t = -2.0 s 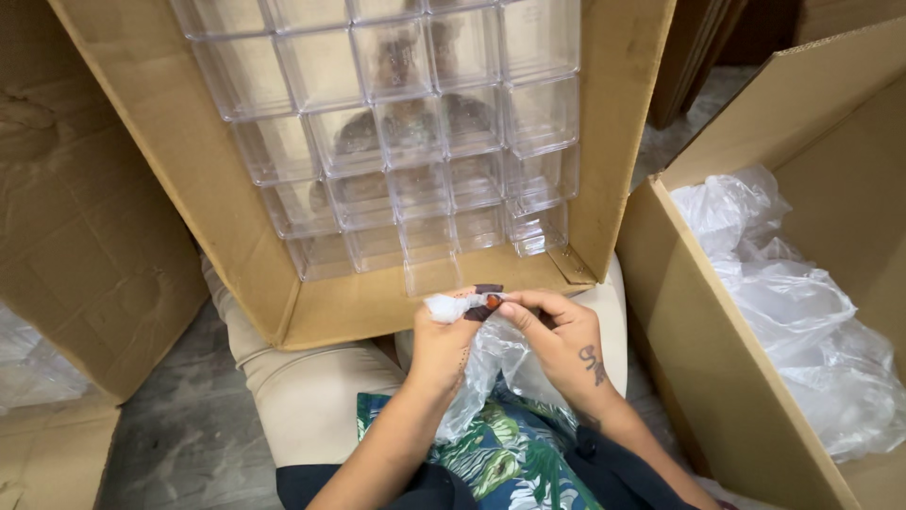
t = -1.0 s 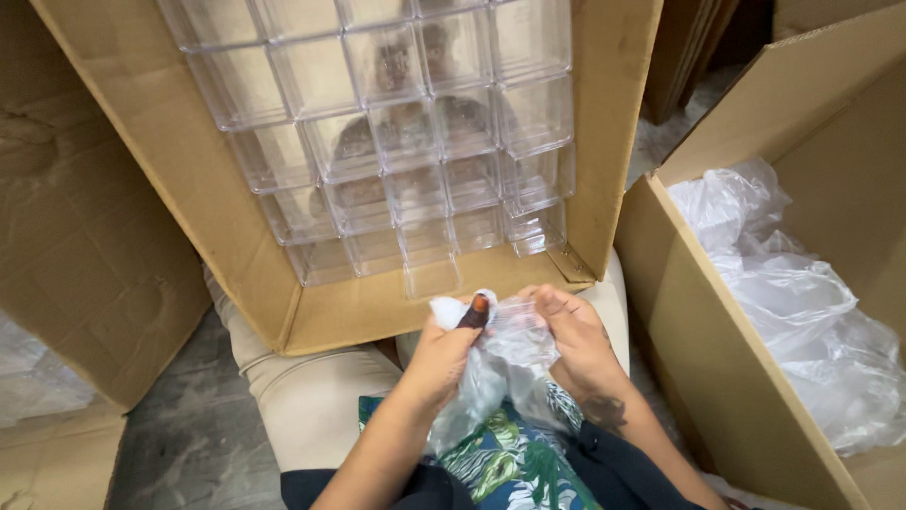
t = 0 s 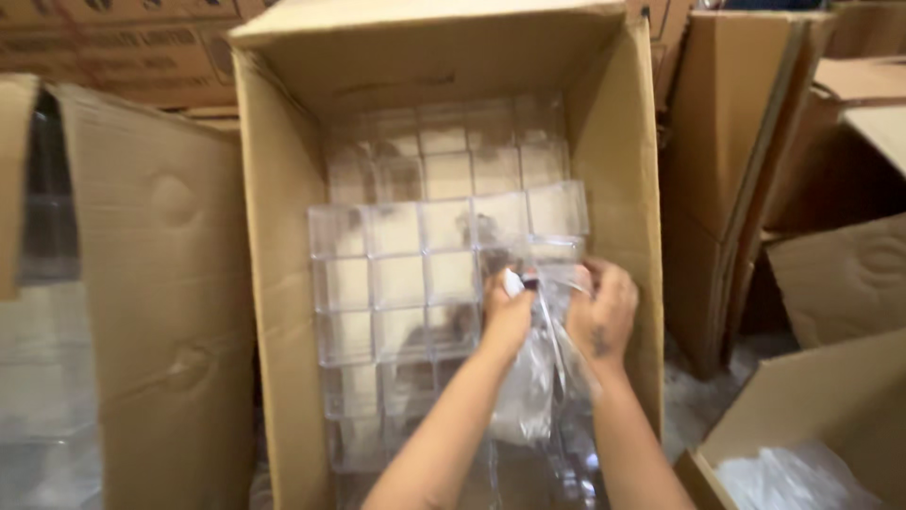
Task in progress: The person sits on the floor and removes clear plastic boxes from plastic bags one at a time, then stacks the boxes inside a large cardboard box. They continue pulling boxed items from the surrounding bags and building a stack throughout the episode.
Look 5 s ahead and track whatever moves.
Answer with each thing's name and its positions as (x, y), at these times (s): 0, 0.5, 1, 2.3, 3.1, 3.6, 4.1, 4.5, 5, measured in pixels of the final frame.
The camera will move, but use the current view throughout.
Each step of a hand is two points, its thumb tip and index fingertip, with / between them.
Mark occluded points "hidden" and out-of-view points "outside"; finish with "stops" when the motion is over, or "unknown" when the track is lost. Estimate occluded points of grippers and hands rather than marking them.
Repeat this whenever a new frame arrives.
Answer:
bundle of thin plastic bags: (524, 375) (532, 496) outside outside outside outside outside outside (543, 457)
thin clear plastic bag: (563, 319) (596, 506) outside outside stops
clear plastic box: (558, 276) (586, 440) outside hidden hidden hidden hidden hidden hidden
thin clear plastic bag: hidden hidden hidden hidden hidden hidden outside outside (570, 365)
clear plastic box: (575, 372) (575, 372) (575, 372) (575, 372) (575, 372) (575, 372) (575, 372) (575, 372) (571, 321)
left hand: (544, 258)/(518, 220) (563, 475)/(562, 392) outside/(580, 482) outside outside outside outside outside (550, 302)/(523, 294)
right hand: (578, 253)/(591, 246) (617, 442)/(603, 432) (739, 475)/(711, 472) outside/(567, 501) outside outside outside outside (585, 303)/(628, 294)

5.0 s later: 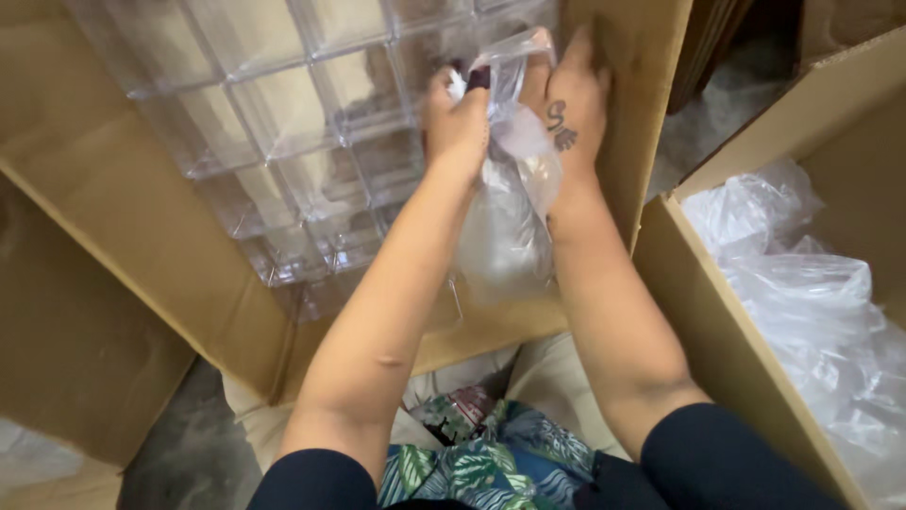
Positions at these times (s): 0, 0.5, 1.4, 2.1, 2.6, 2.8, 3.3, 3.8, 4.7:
bundle of thin plastic bags: (495, 227) (513, 303) (469, 349) (498, 355) (499, 352) (497, 349) (530, 404) (511, 394) (504, 401)
thin clear plastic bag: (521, 120) (510, 211) (618, 257) (806, 285) stops
clear plastic box: (521, 57) (520, 194) (612, 263) hidden hidden hidden hidden hidden hidden
left hand: (490, 35)/(453, 29) (472, 153)/(454, 102) (488, 253)/(474, 238) (514, 288)/(499, 252) (520, 285)/(521, 265) (518, 277)/(518, 269) (521, 317)/(477, 332) (522, 340)/(526, 302) (533, 341)/(531, 297)
right hand: (538, 28)/(595, 3) (580, 157)/(583, 190) (745, 201)/(716, 210) (624, 264)/(633, 231) (537, 317)/(539, 293) (538, 310)/(535, 307) (599, 283)/(568, 297) (563, 306)/(572, 308) (557, 290)/(570, 283)

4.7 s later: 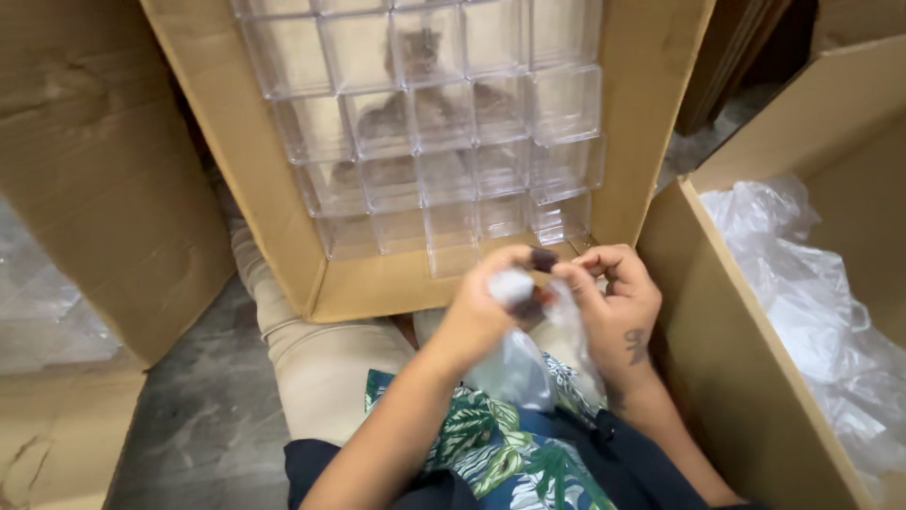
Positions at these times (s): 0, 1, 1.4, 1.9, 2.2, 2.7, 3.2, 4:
bundle of thin plastic bags: (510, 361) (528, 387) (544, 259) (505, 306) (481, 354) (504, 343) (506, 357) (453, 358)
thin clear plastic bag: (563, 326) (535, 296) (556, 172) (533, 245) (516, 334) (859, 271) (818, 290) (818, 290)
clear plastic box: (565, 105) (565, 105) (567, 106) (540, 211) (521, 325) (850, 272) hidden hidden
clear plastic box: (568, 167) (568, 167) (568, 167) (568, 167) (568, 167) (568, 167) (585, 176) (582, 167)
clear plastic box: (454, 252) (454, 252) (454, 252) (454, 252) (454, 252) (454, 252) (454, 252) (357, 293)
left hand: (543, 309)/(546, 269) (479, 260)/(500, 285) (527, 131)/(524, 131) (495, 226)/(503, 203) (491, 266)/(497, 256) (471, 302)/(485, 252) (477, 284)/(479, 256) (417, 280)/(410, 277)
right hand: (570, 268)/(582, 263) (612, 256)/(587, 282) (583, 126)/(626, 117) (555, 209)/(559, 214) (537, 274)/(530, 287) outside/(905, 291) (544, 239)/(619, 186) (550, 200)/(588, 160)

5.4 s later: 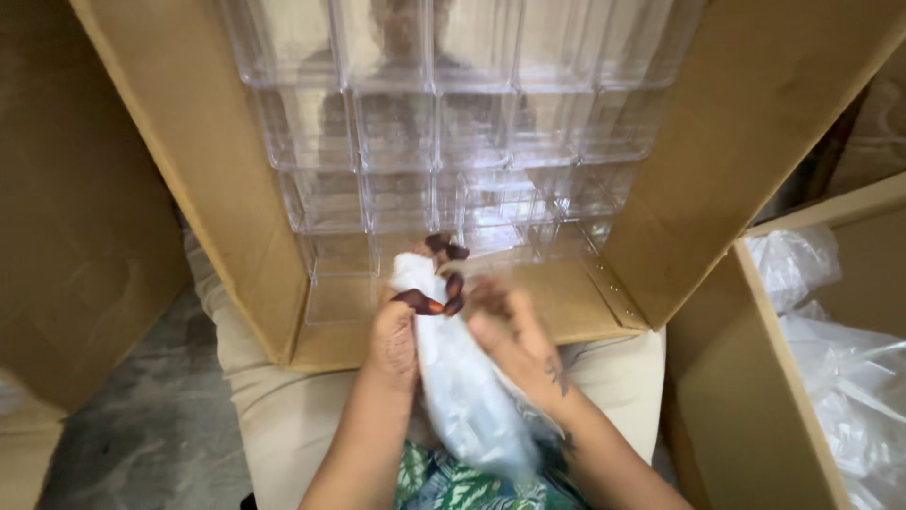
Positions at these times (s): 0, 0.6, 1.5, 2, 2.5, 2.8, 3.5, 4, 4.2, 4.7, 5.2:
bundle of thin plastic bags: (464, 382) (460, 341) (481, 362) (489, 366) (476, 364) (480, 370) (477, 369) (477, 367) (480, 367) (487, 394) (447, 304)
thin clear plastic bag: hidden hidden hidden hidden hidden hidden hidden hidden (500, 339) (509, 337) (475, 223)
clear plastic box: (507, 205) (507, 205) (507, 205) (507, 205) (507, 205) (507, 205) (507, 205) (507, 205) (507, 205) (507, 205) (481, 208)
left hand: (427, 308)/(442, 241) (464, 308)/(455, 280) (483, 309)/(482, 303) (484, 332)/(466, 307) (474, 315)/(470, 301) (482, 320)/(479, 300) (483, 321)/(482, 306) (479, 321)/(476, 307) (473, 311)/(474, 312) (431, 297)/(448, 296) (443, 187)/(444, 155)
right hand: (472, 324)/(479, 281) (500, 314)/(500, 322) (498, 327)/(512, 296) (518, 326)/(557, 271) (505, 323)/(508, 296) (504, 321)/(502, 308) (498, 335)/(508, 302) (512, 314)/(505, 305) (513, 312)/(507, 315) (583, 276)/(564, 312) (504, 170)/(506, 154)

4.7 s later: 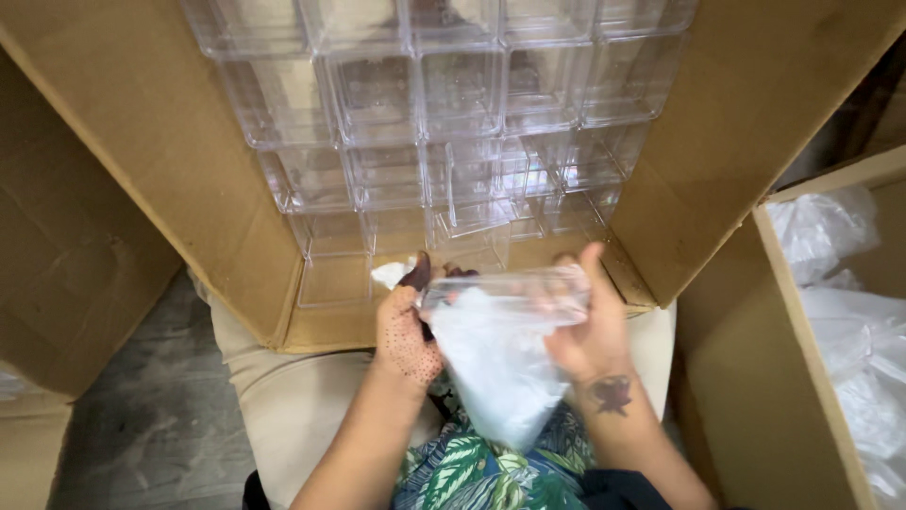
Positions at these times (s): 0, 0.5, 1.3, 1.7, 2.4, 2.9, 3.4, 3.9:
bundle of thin plastic bags: (493, 368) (449, 279) (469, 308) (491, 321) (492, 340) (492, 349) (493, 341) (486, 332)
thin clear plastic bag: (510, 312) (469, 194) (572, 296) outside (880, 318) stops
clear plastic box: (487, 173) (473, 177) (564, 311) outside hidden hidden hidden hidden
left hand: (434, 272)/(451, 271) (441, 156)/(441, 121) (498, 245)/(488, 214) (492, 276)/(479, 224) (519, 296)/(501, 280) (493, 279)/(495, 260) (490, 283)/(498, 272) (479, 267)/(477, 274)
right hand: (590, 246)/(570, 284) (505, 135)/(507, 117) (658, 225)/(631, 228) outside (519, 304)/(572, 233) (519, 302)/(521, 263) (515, 293)/(513, 286) (537, 275)/(529, 274)

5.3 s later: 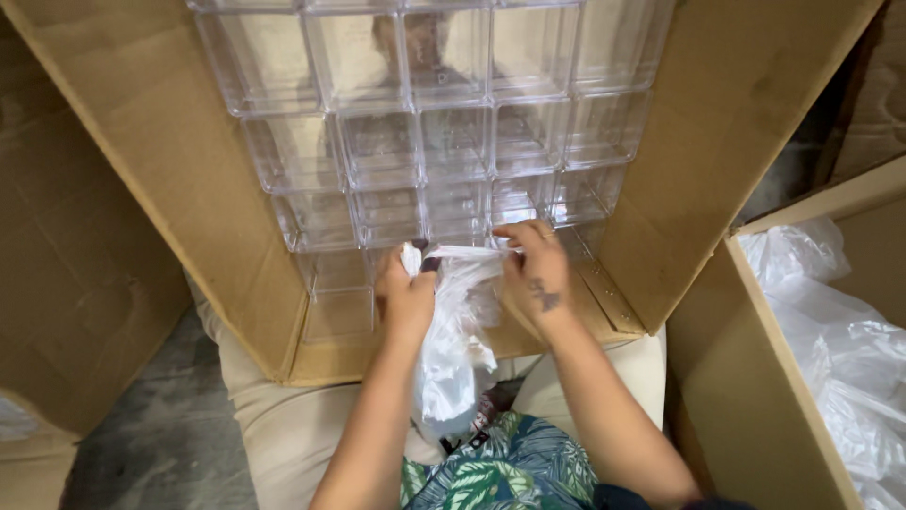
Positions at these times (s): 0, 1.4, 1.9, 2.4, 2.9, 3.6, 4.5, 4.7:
bundle of thin plastic bags: (446, 361) (437, 298) (434, 348) (349, 317) (248, 78) (230, 33) (330, 416) (327, 419)
thin clear plastic bag: (467, 290) (443, 412) (452, 438) (822, 302) (838, 280) hidden hidden hidden
clear plastic box: (467, 276) (443, 412) (454, 437) (815, 310) hidden hidden hidden hidden
row of clear plastic boxes: hidden hidden outside outside outside outside (452, 274) (450, 274)
left hand: (434, 251)/(421, 240) (459, 288)/(473, 272) (440, 260)/(445, 265) (312, 208)/(297, 195) outside outside (345, 316)/(264, 286) (334, 338)/(273, 312)
right hand: (510, 255)/(498, 236) (476, 346)/(453, 346) (465, 462)/(424, 421) (771, 307)/(825, 309) outside outside (569, 266)/(610, 233) (572, 269)/(611, 238)

